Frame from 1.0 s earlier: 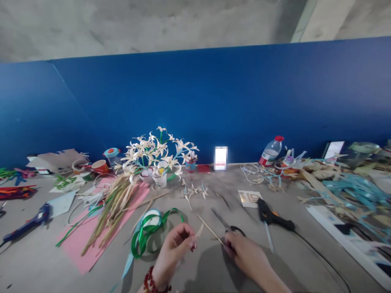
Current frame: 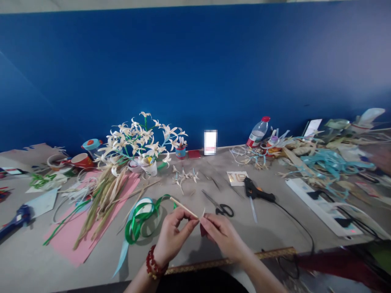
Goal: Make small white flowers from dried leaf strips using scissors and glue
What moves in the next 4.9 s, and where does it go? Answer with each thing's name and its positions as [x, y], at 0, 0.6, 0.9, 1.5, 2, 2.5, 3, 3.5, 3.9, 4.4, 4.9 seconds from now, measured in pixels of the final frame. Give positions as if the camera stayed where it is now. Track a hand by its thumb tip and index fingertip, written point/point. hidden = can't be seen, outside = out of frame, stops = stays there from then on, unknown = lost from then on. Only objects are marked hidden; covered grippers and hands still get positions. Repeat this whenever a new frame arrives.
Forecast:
thin wooden stick: [197, 217] [196, 229] [211, 205] [194, 226] [208, 212] [191, 221] [222, 205] [205, 209] [213, 200] [211, 204] [202, 220]
small pale dried leaf petal: [202, 216] [194, 227] [188, 211] [193, 229] [190, 214] [194, 220] [190, 209] [197, 221] [195, 208] [197, 212] [200, 221]
left hand: [195, 219]/[195, 222] [188, 220]/[189, 224] [183, 214]/[182, 217] [195, 227]/[195, 231] [185, 216]/[184, 219] [191, 222]/[190, 226] [187, 213]/[186, 215] [198, 223]/[197, 217] [185, 202]/[188, 204] [182, 208]/[190, 206] [196, 219]/[198, 224]
right hand: [200, 217]/[204, 235] [202, 231]/[216, 257] [214, 213]/[214, 232] [195, 224]/[203, 248] [213, 217]/[212, 234] [193, 221]/[198, 243] [215, 215]/[215, 218] [200, 218]/[199, 222] [203, 205]/[202, 201] [200, 212]/[203, 213] [203, 217]/[203, 231]

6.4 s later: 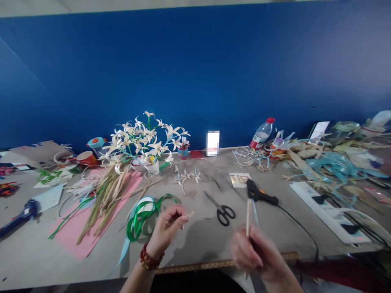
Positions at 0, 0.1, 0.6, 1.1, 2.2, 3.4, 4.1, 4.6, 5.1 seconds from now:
thin wooden stick: [248, 234] [236, 208] [237, 213] stops
small pale dried leaf petal: [190, 215] [191, 218] [199, 221] [197, 220] [201, 213] [208, 213] [204, 216] stops
left hand: [189, 216]/[187, 223] [190, 216]/[188, 222] [196, 220]/[194, 226] [196, 222]/[197, 222] [198, 214]/[205, 216] [203, 216]/[210, 217] [197, 219]/[202, 227] stops
right hand: [235, 219]/[240, 248] [235, 207]/[235, 227] [209, 222]/[202, 214] [203, 218]/[197, 219] [208, 216]/[205, 219] [215, 217]/[213, 213] [225, 210]/[220, 209] [213, 216]/[211, 221] [211, 217]/[208, 218]

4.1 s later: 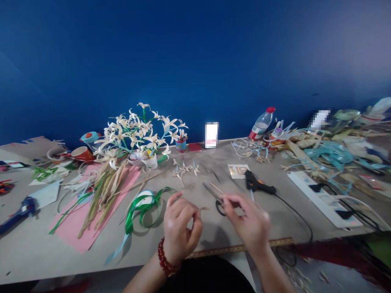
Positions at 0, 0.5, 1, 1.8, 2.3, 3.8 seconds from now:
small pale dried leaf petal: [203, 209] [203, 209] [201, 207] [193, 214] [184, 206] [190, 206]
left hand: [196, 212]/[202, 220] [196, 212]/[201, 221] [195, 212]/[199, 219] [187, 213]/[195, 210] [183, 208]/[190, 205] [188, 200]/[189, 209]
right hand: [224, 203]/[220, 201] [212, 208]/[210, 213] [210, 209]/[207, 210] [196, 212]/[200, 222] [194, 175]/[192, 177] [199, 207]/[193, 210]

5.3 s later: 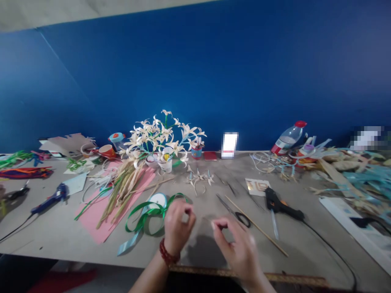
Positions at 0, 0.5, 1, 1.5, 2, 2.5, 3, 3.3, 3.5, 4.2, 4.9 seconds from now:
small pale dried leaf petal: [191, 208] [212, 219] [214, 217] [213, 219] [212, 218] [210, 218] [211, 217] [211, 211] [215, 214] [209, 216] [203, 225]
left hand: [190, 211]/[194, 212] [206, 217]/[211, 222] [209, 220]/[215, 223] [206, 221]/[214, 225] [207, 221]/[213, 226] [205, 219]/[210, 226] [207, 219]/[211, 224] [200, 212]/[204, 217] [199, 212]/[204, 211] [203, 218]/[207, 224] [200, 227]/[204, 231]
right hand: [217, 224]/[214, 228] [217, 221]/[216, 226] [220, 221]/[219, 222] [221, 220]/[218, 223] [216, 220]/[213, 224] [216, 220]/[213, 222] [216, 220]/[214, 221] [222, 219]/[220, 223] [224, 220]/[223, 223] [228, 220]/[225, 218] [209, 187]/[208, 189]

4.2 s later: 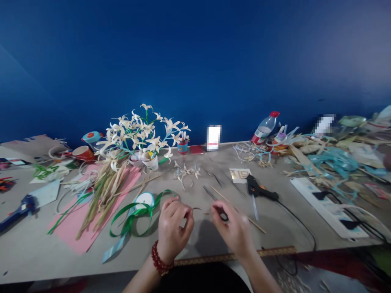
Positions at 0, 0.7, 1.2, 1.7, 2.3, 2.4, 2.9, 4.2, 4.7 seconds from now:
black-handled scissors: [218, 204] [218, 204] [218, 204] [218, 204] [218, 204] [218, 204] [218, 204] [220, 210] [206, 236]
small pale dried leaf petal: [195, 208] [191, 218] hidden hidden [183, 201] [179, 203] [189, 214] [183, 207] [184, 205]
curved white dried leaf petal: [188, 184] [188, 184] [188, 184] [180, 175] [186, 198] [186, 202] [194, 216] [179, 197] [179, 195]
left hand: [189, 211]/[194, 216] [188, 220]/[192, 223] [191, 222]/[195, 225] [190, 222]/[195, 225] [186, 205]/[187, 202] [186, 203]/[189, 205] [193, 216]/[194, 214] [186, 207]/[184, 211] [185, 205]/[184, 209]
right hand: [213, 210]/[211, 209] [196, 180]/[196, 182] [189, 175]/[189, 175] [184, 176]/[184, 176] [191, 199]/[190, 194] [192, 204]/[191, 199] [197, 217]/[198, 225] [228, 217]/[228, 214] [216, 252]/[209, 239]

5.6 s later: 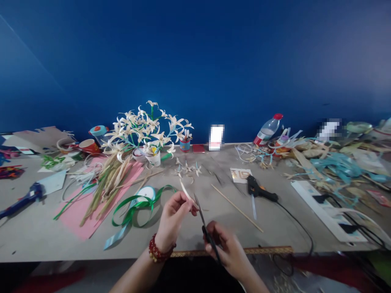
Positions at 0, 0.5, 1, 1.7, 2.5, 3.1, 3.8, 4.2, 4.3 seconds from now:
black-handled scissors: [205, 228] [210, 227] [214, 228] [211, 226] [218, 206] [226, 202] [218, 208] [214, 205] [211, 207]
small pale dried leaf petal: [189, 198] [191, 197] [198, 199] [199, 200] [201, 219] [196, 203] [199, 209] hidden hidden
curved white dried leaf petal: [184, 189] [187, 188] [196, 189] [198, 189] [196, 196] [195, 201] [191, 220] hidden hidden
left hand: [192, 200]/[191, 206] [195, 199]/[194, 205] [198, 205]/[201, 217] [199, 205]/[201, 218] [200, 220]/[199, 229] [191, 201]/[194, 204] [196, 199]/[196, 205] [185, 216]/[184, 216] [184, 219]/[184, 221]
right hand: [202, 243]/[209, 242] [204, 241]/[214, 243] [214, 244]/[218, 244] [206, 238]/[217, 241] [203, 219]/[205, 213] [206, 210]/[209, 206] [202, 211]/[204, 209] [202, 213]/[206, 211] [200, 217]/[204, 215]

